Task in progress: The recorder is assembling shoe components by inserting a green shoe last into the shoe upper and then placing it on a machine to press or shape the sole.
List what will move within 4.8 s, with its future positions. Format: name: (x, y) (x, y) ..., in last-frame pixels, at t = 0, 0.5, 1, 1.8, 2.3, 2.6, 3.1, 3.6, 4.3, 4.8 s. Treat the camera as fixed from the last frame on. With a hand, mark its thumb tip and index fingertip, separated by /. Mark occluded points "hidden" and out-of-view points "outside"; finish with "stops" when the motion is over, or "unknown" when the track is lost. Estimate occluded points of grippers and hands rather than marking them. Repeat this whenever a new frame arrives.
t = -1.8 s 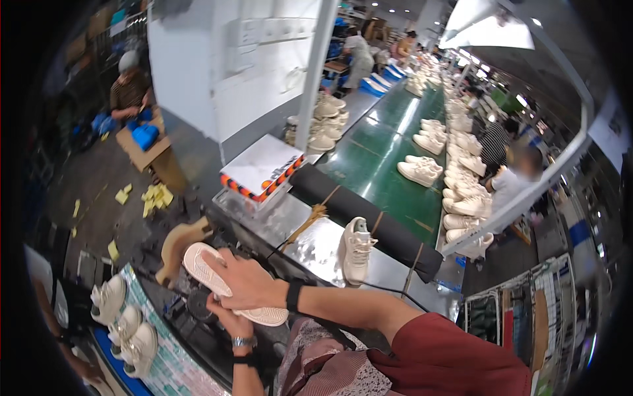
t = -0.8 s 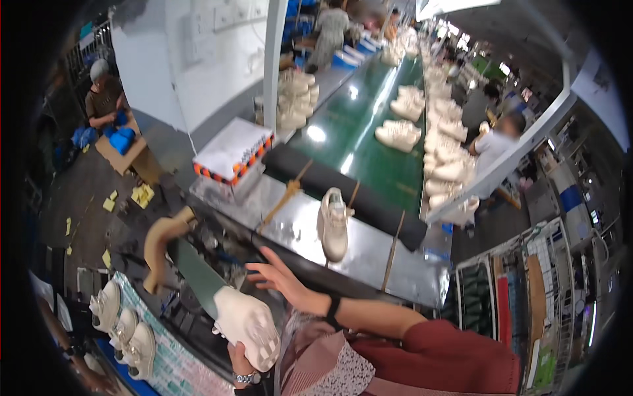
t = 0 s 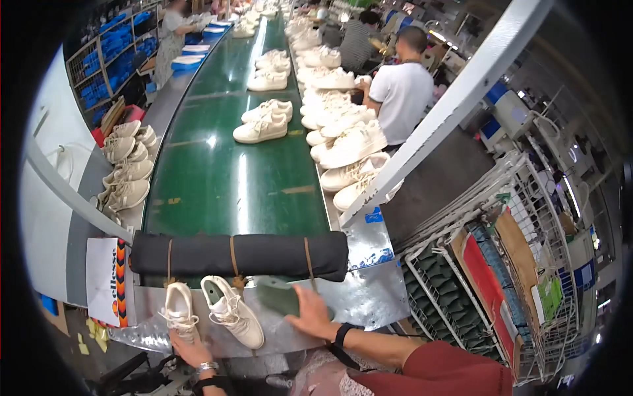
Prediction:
cream sneaker: (181, 315) (185, 317) (185, 317) (185, 317) (185, 317) (185, 317) (185, 317) (176, 307) (247, 163) (247, 163)
cream sneaker: (233, 312) (262, 327) outside outside outside outside (229, 366) (209, 324) (253, 185) (253, 185)
green shoe last: (283, 298) (300, 292) (300, 292) (300, 292) (300, 292) (300, 292) (300, 292) (300, 292) (300, 325) (374, 360)
green shoe last: (214, 292) hidden hidden hidden hidden outside outside (289, 304) (277, 298) (353, 349)
left hand: (194, 337)/(169, 331) (257, 332)/(249, 324) outside outside outside outside outside/(222, 389) (207, 326)/(181, 302) (263, 294)/(258, 285) (358, 375)/(346, 350)
right hand: (290, 315)/(297, 285) (267, 325)/(268, 292) outside outside outside outside outside (295, 297)/(305, 279) (299, 342)/(320, 338) (368, 385)/(372, 370)

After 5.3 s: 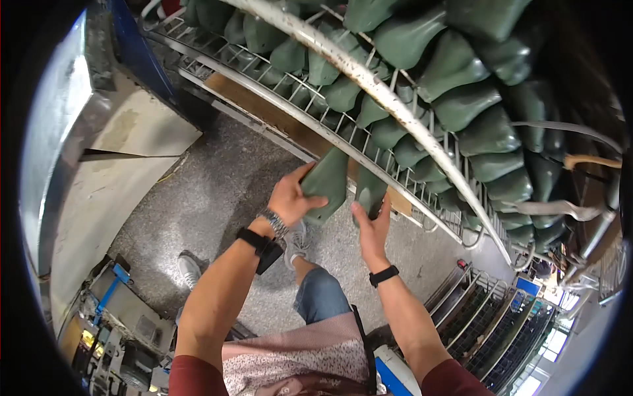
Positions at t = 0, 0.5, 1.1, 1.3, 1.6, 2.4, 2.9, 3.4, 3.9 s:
green shoe last: (370, 190) (359, 141) (381, 152) (374, 175) (399, 217) (399, 171) hidden hidden hidden
green shoe last: (325, 183) (324, 122) hidden hidden hidden hidden hidden hidden hidden
left hand: (327, 202)/(316, 167) (337, 131)/(327, 137) (342, 144)/(339, 141) (349, 163)/(358, 145) (381, 158)/(380, 156) (381, 149)/(384, 138) (223, 310)/(203, 296) outside outside
right hand: (352, 207)/(379, 191) (350, 154)/(382, 142) (368, 160)/(395, 155) (373, 179)/(395, 171) (391, 228)/(414, 220) (392, 173)/(399, 160) (323, 205)/(330, 182) outside outside

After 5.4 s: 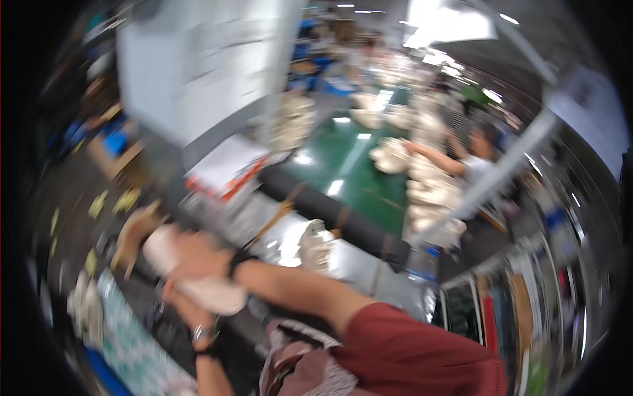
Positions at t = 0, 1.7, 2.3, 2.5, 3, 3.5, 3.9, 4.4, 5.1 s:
cream sneaker: (194, 269) (262, 270) (296, 224) (296, 224) (296, 224) (296, 224) (296, 224) (296, 224) (285, 217)
cream sneaker: (316, 247) (316, 247) (314, 255) (317, 266) (206, 270) (209, 275) (210, 276) (246, 364) (294, 247)
green shoe last: hidden (253, 273) (366, 276) (376, 267) stops
green shoe last: hidden (331, 217) (321, 221) (291, 235) hidden hidden hidden (204, 278) (400, 243)
left hand: (204, 283)/(176, 277) (248, 313)/(240, 304) (323, 262)/(300, 258) (312, 267)/(309, 262) (191, 279)/(205, 251) (215, 309)/(239, 298) (197, 296)/(216, 274) (243, 375)/(232, 357) (304, 249)/(290, 241)
right hand: (174, 283)/(182, 237) (272, 260)/(255, 264) (365, 268)/(377, 253) (326, 253)/(321, 241) (183, 278)/(183, 223) (192, 284)/(196, 239) (198, 290)/(201, 244) (185, 272)/(175, 286) (367, 259)/(377, 247)

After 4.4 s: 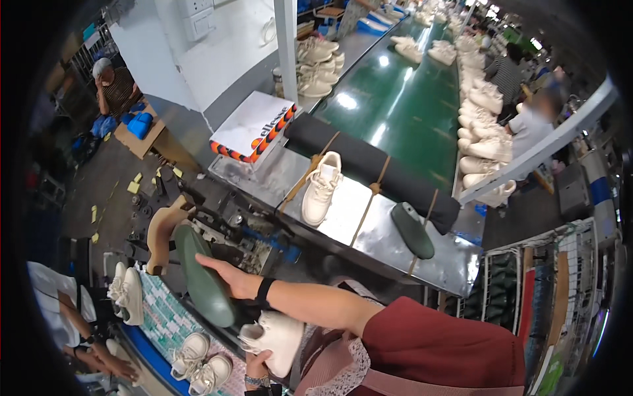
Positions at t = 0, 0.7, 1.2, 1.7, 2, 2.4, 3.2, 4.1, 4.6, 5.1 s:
cream sneaker: (321, 188) (308, 178) (403, 121) (419, 118) stops
cream sneaker: (273, 340) (326, 207) (396, 143) (413, 136) stops
green shoe last: (412, 230) (412, 230) (389, 253) (405, 270) (413, 350) (428, 384) hidden hidden hidden hidden
green shoe last: (205, 275) (436, 208) (436, 229) (425, 259) (446, 349) (452, 368) hidden hidden hidden hidden
cream sneaker: (211, 375) hidden hidden hidden hidden hidden hidden (224, 378) (250, 391) (280, 300)
cream sneaker: (190, 355) hidden hidden hidden hidden hidden hidden (178, 371) (241, 324) (328, 212)
green shoe last: hidden hidden hidden hidden hidden hidden hidden (169, 382) (228, 318) (316, 193)
left hand: (269, 352)/(260, 332) (331, 211)/(316, 204) (389, 160)/(390, 138) (386, 256)/(385, 247) (404, 340)/(403, 333) (422, 369)/(423, 362) (419, 363)/(410, 356) (220, 390)/(197, 381) outside (269, 325)/(256, 306)
right hand: (199, 259)/(194, 274) (401, 221)/(412, 205) (376, 255)/(384, 236) (395, 274)/(397, 279) (410, 359)/(409, 359) (423, 382)/(424, 385) (428, 368)/(438, 373) (198, 366)/(176, 355) (256, 331)/(247, 303) (321, 221)/(326, 196)

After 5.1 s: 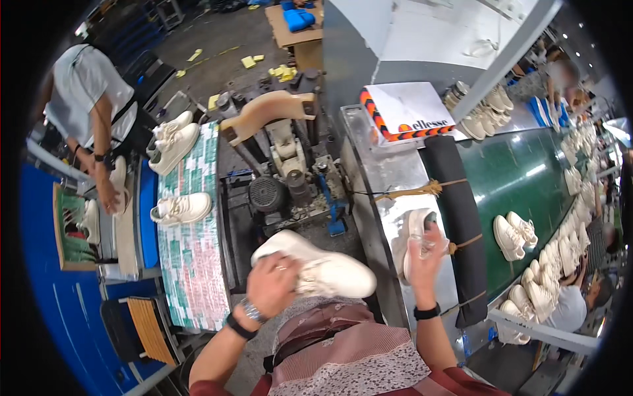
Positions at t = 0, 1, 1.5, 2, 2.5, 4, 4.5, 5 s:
cream sneaker: (315, 269) (308, 205) (313, 209) (275, 289) (384, 181) (410, 193) stops
cream sneaker: (421, 244) (430, 249) (430, 249) (430, 249) (430, 249) (314, 205) (321, 211) (297, 292)
green shoe last: hidden hidden hidden (281, 201) (429, 259) hidden hidden (446, 300)
green shoe last: (429, 222) (439, 228) (439, 228) (439, 228) (439, 228) hidden hidden (291, 208)
left hand: (293, 286)/(300, 264) (288, 226)/(278, 203) (281, 215)/(316, 207) (262, 294)/(263, 275) (359, 200)/(359, 183) (302, 203)/(329, 188) (304, 196)/(337, 185) (281, 296)/(290, 274)
right hand: (409, 244)/(429, 228) (295, 216)/(310, 155) (295, 215)/(319, 162) (302, 183)/(274, 194) (415, 271)/(436, 267) (300, 208)/(311, 146) (306, 217)/(322, 161) (315, 202)/(299, 204)

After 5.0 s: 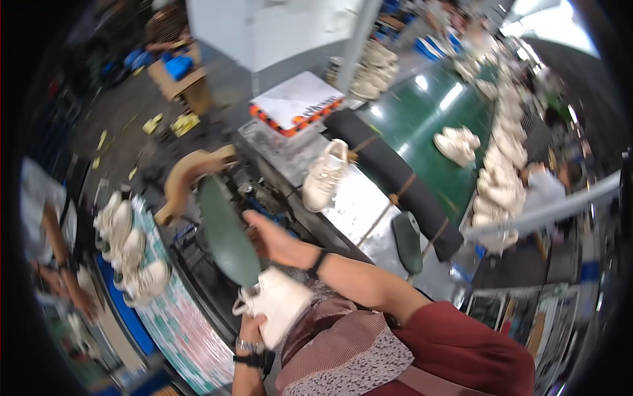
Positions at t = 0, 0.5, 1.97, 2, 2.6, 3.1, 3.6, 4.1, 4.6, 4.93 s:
cream sneaker: (275, 305) (337, 229) (436, 176) (436, 176) hidden hidden hidden hidden hidden hidden
green shoe last: (408, 242) (408, 242) (399, 274) (400, 273) outside outside hidden hidden hidden hidden
green shoe last: (228, 233) (403, 193) (402, 249) (403, 250) (383, 384) hidden hidden hidden hidden hidden
left hand: (264, 316)/(261, 294) (330, 236)/(313, 207) (389, 231)/(384, 232) (389, 236)/(383, 240) (373, 380)/(376, 372) outside outside/(386, 389) (350, 358)/(347, 347) (191, 344)/(171, 336) (160, 326)/(137, 306)
right hand: (245, 218)/(236, 228) (385, 222)/(410, 196) (380, 247)/(380, 279) (380, 248)/(379, 280) (365, 391)/outside outside outside (358, 391)/(361, 388) (303, 317)/(301, 299) (143, 262)/(128, 243)

